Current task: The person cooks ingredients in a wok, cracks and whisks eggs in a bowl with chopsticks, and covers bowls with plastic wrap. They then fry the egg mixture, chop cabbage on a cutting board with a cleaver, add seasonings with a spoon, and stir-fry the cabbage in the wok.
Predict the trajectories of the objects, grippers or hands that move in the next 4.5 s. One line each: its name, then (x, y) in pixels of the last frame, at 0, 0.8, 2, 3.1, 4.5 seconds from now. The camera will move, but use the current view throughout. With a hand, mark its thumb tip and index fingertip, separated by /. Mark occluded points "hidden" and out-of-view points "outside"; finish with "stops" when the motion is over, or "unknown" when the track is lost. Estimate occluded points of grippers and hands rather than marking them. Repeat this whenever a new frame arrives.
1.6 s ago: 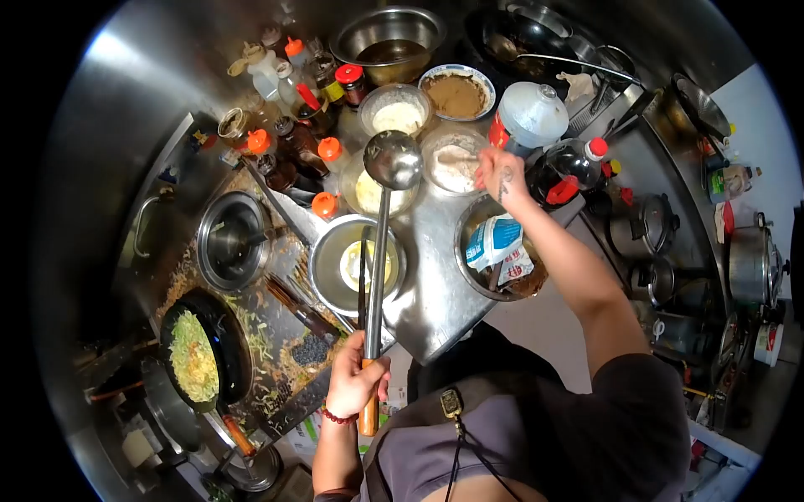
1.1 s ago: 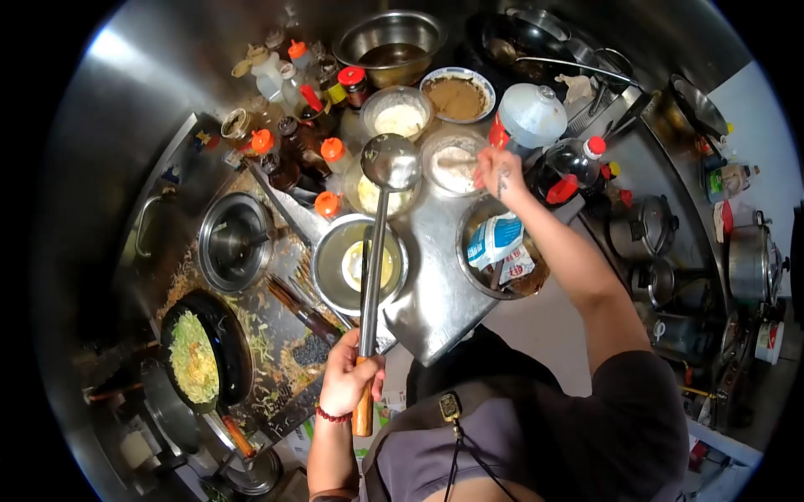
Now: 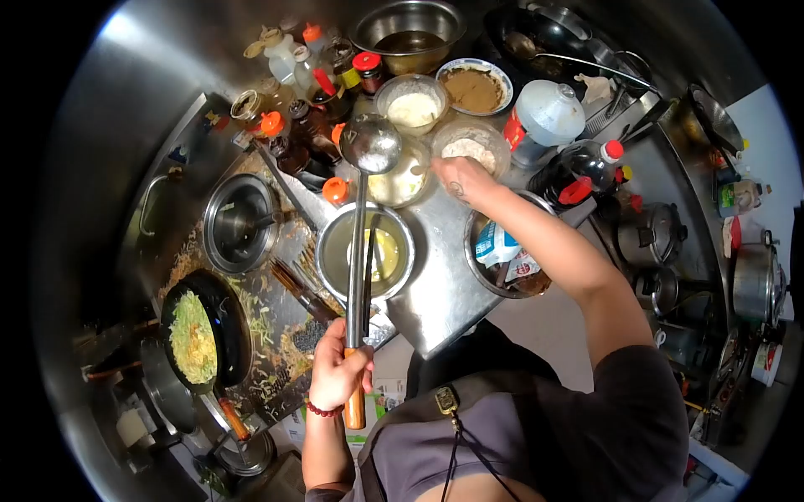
long steel ladle with wooden handle: (358, 238) (353, 253) (385, 223) (201, 374) (226, 387)
black wok with wooden handle: (197, 336) (197, 336) (197, 336) (197, 336) (201, 366)
small metal seasoning spoon: (427, 167) (412, 172) hidden hidden hidden
left hand: (368, 353)/(368, 334) (357, 359)/(355, 343) (377, 353)/(379, 333) (226, 431)/(215, 426) (234, 457)/(237, 456)
right hand: (435, 172)/(438, 168) (435, 155)/(432, 166) (476, 111)/(476, 113) (256, 397)/(245, 384) (285, 410)/(259, 395)

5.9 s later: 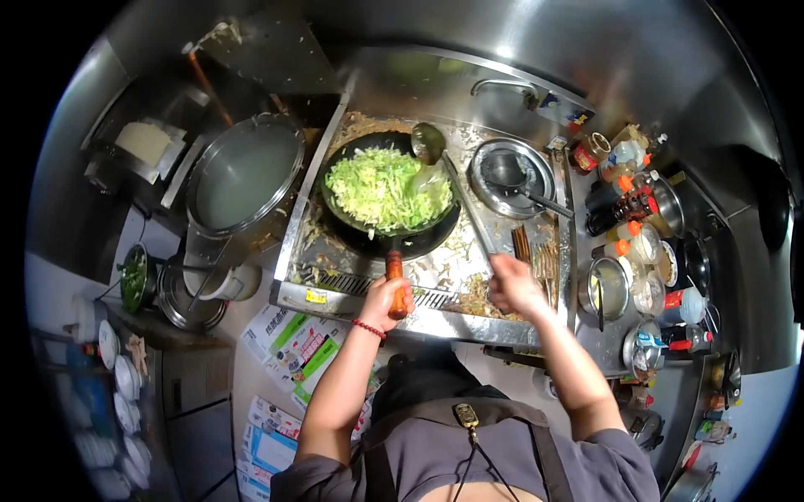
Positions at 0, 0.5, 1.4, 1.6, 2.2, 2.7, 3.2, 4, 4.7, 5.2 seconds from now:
long steel ladle with wooden handle: (464, 201) (457, 227) (520, 215) (518, 210) (462, 251) (464, 202) (454, 236) (446, 225) stops
metal water scoop with dark handle: (520, 188) (520, 188) (520, 188) (520, 188) (520, 188) (520, 188) (520, 188) (518, 189) (532, 170) (518, 188)
left hand: (406, 280)/(404, 282) (385, 302)/(381, 306) (402, 282)/(399, 283) (402, 281)/(400, 282) (378, 304)/(375, 309) (390, 278)/(386, 279) (372, 294)/(370, 298) (353, 271)/(362, 272) (353, 344)/(362, 342) (348, 349)/(351, 346)
right hand: (495, 261)/(489, 269) (533, 282)/(527, 260) (535, 256)/(529, 258) (561, 267)/(542, 266) (552, 307)/(540, 277) (495, 284)/(499, 268) (525, 292)/(518, 262) (544, 227)/(546, 227) (540, 184)/(543, 182) (527, 208)/(531, 208)

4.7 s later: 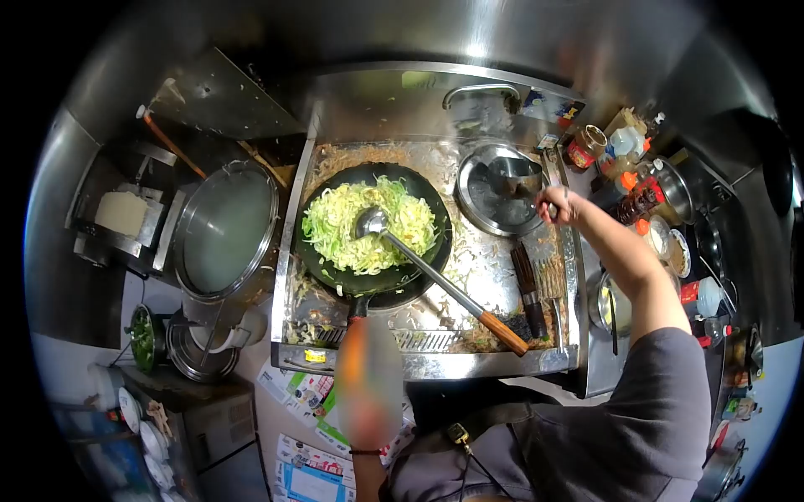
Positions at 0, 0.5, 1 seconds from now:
metal water scoop with dark handle: (524, 184) (511, 204) (519, 190)
right hand: (535, 201)/(538, 200) (524, 226)/(528, 227) (540, 209)/(542, 210)

